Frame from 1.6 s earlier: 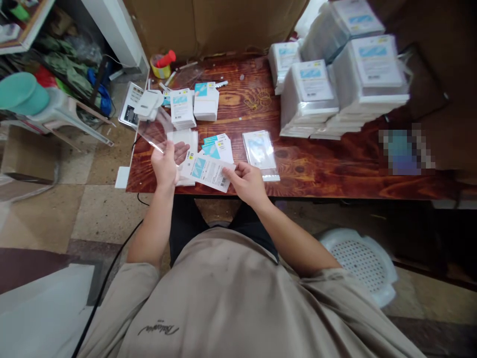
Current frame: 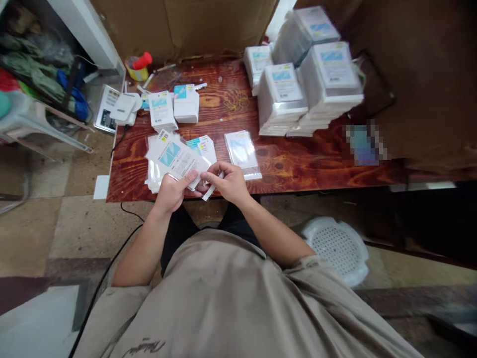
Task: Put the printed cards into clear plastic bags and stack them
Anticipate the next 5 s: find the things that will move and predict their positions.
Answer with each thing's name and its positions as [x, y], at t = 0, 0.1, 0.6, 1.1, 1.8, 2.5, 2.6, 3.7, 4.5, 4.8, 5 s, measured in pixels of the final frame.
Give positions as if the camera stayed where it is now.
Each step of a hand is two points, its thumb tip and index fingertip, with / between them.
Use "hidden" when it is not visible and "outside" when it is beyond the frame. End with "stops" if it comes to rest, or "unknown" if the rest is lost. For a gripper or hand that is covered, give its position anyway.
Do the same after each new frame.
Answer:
printed card: [177, 159] [191, 159] [246, 150] [241, 149] [241, 149] [241, 149] [241, 149] hidden hidden hidden hidden
clear plastic bag: [180, 162] [194, 163] [246, 149] [241, 150] [241, 150] [241, 150] [241, 150] hidden hidden hidden hidden
printed card: hidden hidden [205, 163] [203, 159] [204, 162] [206, 166] [199, 165] [245, 149] [247, 145] stops
clear plastic bag: hidden hidden [162, 158] [143, 152] [142, 143] [149, 153] [148, 153] [245, 151] [244, 144] stops
printed card: hidden hidden hidden hidden hidden hidden hidden [206, 158] [207, 153] [213, 146] [215, 152]
clear plastic bag: hidden hidden hidden hidden hidden hidden hidden [164, 160] [143, 139] [154, 145] [157, 147]
left hand: [200, 172]/[198, 167] [210, 177]/[208, 176] [160, 161]/[148, 160] [145, 150]/[147, 154] [157, 144]/[155, 148] [173, 148]/[175, 150] [176, 151]/[176, 152] [163, 163]/[145, 156] [145, 150]/[145, 153] [148, 151]/[147, 149] [149, 151]/[149, 152]
right hand: [201, 175]/[209, 176] [207, 171]/[208, 166] [242, 155]/[248, 147] [208, 179]/[208, 180] [213, 182]/[216, 187] [224, 160]/[232, 168] [223, 160]/[229, 168] [250, 156]/[259, 145] [219, 163]/[212, 159] [234, 160]/[227, 156] [234, 165]/[227, 159]

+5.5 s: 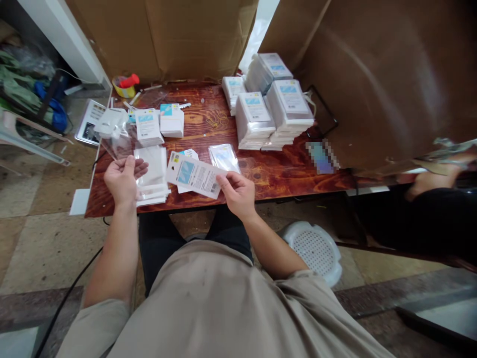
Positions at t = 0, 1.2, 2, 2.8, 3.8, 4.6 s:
printed card: [195, 175] [182, 185] [220, 156] [223, 161] stops
clear plastic bag: [123, 145] [138, 168] [221, 160] stops
printed card: hidden hidden [189, 169] [187, 169] [194, 167] [167, 180]
clear plastic bag: hidden hidden [154, 165] [143, 171] [137, 160] [125, 158]
left hand: [132, 156]/[131, 160] [162, 178]/[161, 177] unknown
right hand: [217, 175]/[216, 184] [199, 187]/[205, 191] [226, 170]/[227, 164] [189, 192]/[192, 187] [209, 169]/[209, 170] [181, 181]/[186, 188]

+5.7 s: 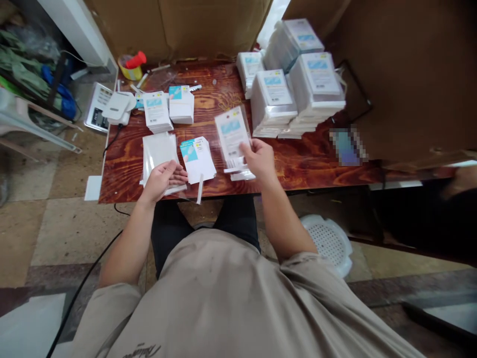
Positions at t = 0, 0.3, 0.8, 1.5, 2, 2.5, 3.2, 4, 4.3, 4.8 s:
printed card: [234, 137] [240, 151] stops
clear plastic bag: [234, 140] [241, 153] stops
printed card: [198, 159] [198, 159] [198, 159] [198, 156] [204, 171] [208, 175] [202, 167] [192, 168] [190, 169] [187, 165]
clear plastic bag: [171, 179] [172, 179] [151, 164] [139, 160] [146, 160] [143, 148] [143, 155] [134, 163] [135, 164] [137, 161]
left hand: [177, 161]/[181, 169] [179, 157]/[178, 166] [162, 166]/[165, 168] [151, 155]/[150, 159] [163, 152]/[162, 156] [162, 153]/[162, 156] [168, 158]/[168, 159] [172, 164]/[170, 165] [162, 162]/[161, 164] [176, 164]/[170, 158]
right hand: [237, 144]/[238, 149] [219, 166]/[226, 163] [194, 175]/[200, 182] [208, 175]/[205, 176] [222, 171]/[224, 177] [227, 172]/[229, 178] [223, 163]/[223, 169] [212, 172]/[214, 178] [210, 172]/[213, 178] [207, 168]/[213, 174]

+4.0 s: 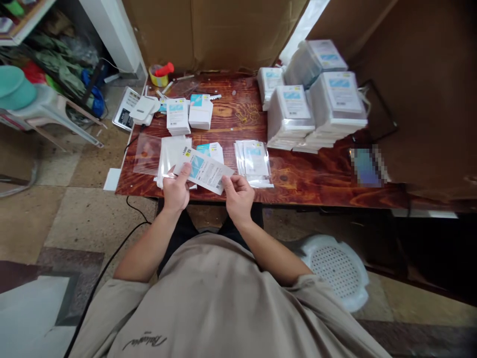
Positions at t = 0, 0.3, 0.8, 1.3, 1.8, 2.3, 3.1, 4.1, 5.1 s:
printed card: [206, 170] [205, 171] [203, 166] [187, 165] [218, 159] [257, 156] stops
clear plastic bag: [157, 158] [158, 160] [160, 157] [188, 164] [224, 163] [258, 157] stops
clear plastic bag: hidden hidden hidden hidden hidden [175, 161] [173, 151] [134, 143] [162, 137]
left hand: [189, 163]/[186, 165] [181, 161]/[179, 163] [193, 164]/[188, 158] [200, 168]/[193, 157] [215, 167]/[210, 167] [169, 162]/[159, 161] [169, 152]/[163, 148] [153, 144]/[156, 149] [172, 144]/[175, 146]
right hand: [226, 176]/[227, 182] [224, 175]/[226, 182] [221, 171]/[226, 178] [213, 174]/[220, 175] [241, 167]/[240, 165] [242, 169]/[245, 163] [214, 182]/[215, 184] [186, 154]/[185, 154] [216, 186]/[216, 187]

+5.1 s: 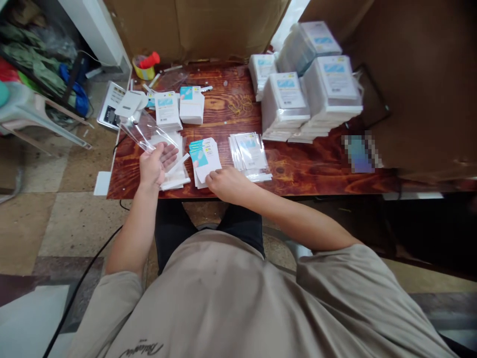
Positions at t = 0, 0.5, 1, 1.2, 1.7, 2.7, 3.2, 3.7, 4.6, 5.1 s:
printed card: [206, 159] [221, 141] [214, 151] [202, 159] [205, 157] [207, 167] [202, 161] [176, 154] [246, 149] [250, 151]
clear plastic bag: [150, 136] [150, 133] [150, 135] [146, 135] [143, 138] [147, 142] [151, 147] [178, 154] [246, 152] [250, 153]
clear plastic bag: hidden hidden hidden hidden hidden hidden hidden hidden [168, 149] [164, 158]
left hand: [162, 143]/[165, 145] [165, 142]/[164, 144] [165, 143]/[166, 144] [160, 146]/[162, 146] [157, 144]/[159, 143] [169, 148]/[174, 151] [173, 150]/[173, 150] [192, 160]/[186, 150] [179, 154]/[168, 151] [160, 163]/[149, 161]
right hand: [211, 183]/[212, 185] [241, 156]/[235, 154] [233, 160]/[236, 170] [213, 179]/[214, 182] [221, 163]/[218, 164] [222, 162]/[223, 165] [221, 158]/[218, 162] [195, 173]/[203, 179] [251, 153]/[254, 150] [201, 191]/[204, 185]

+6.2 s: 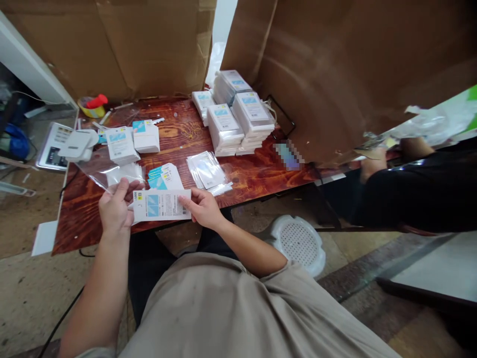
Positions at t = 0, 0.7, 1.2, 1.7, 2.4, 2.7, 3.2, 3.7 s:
printed card: [162, 205] [156, 199] [133, 189] [206, 170] [199, 175] stops
clear plastic bag: [107, 171] [94, 192] [134, 190] [206, 173] [199, 177] stops
printed card: hidden hidden hidden [169, 187] [167, 184] [179, 184] [163, 201] [157, 196]
clear plastic bag: hidden hidden hidden [128, 193] [124, 194] [122, 185] [97, 178] [99, 192]
left hand: [127, 179]/[126, 185] [129, 188]/[128, 191] [156, 193]/[149, 183] [129, 193]/[109, 190] [114, 194]/[110, 196] [120, 188]/[117, 188] [126, 184]/[124, 193] [136, 192]/[134, 191]
right hand: [178, 198]/[178, 201] [173, 195]/[178, 202] [164, 200]/[174, 196] [215, 172]/[220, 169] [176, 205]/[175, 207] [191, 185]/[192, 188] [171, 195]/[178, 199] [168, 199]/[174, 204]

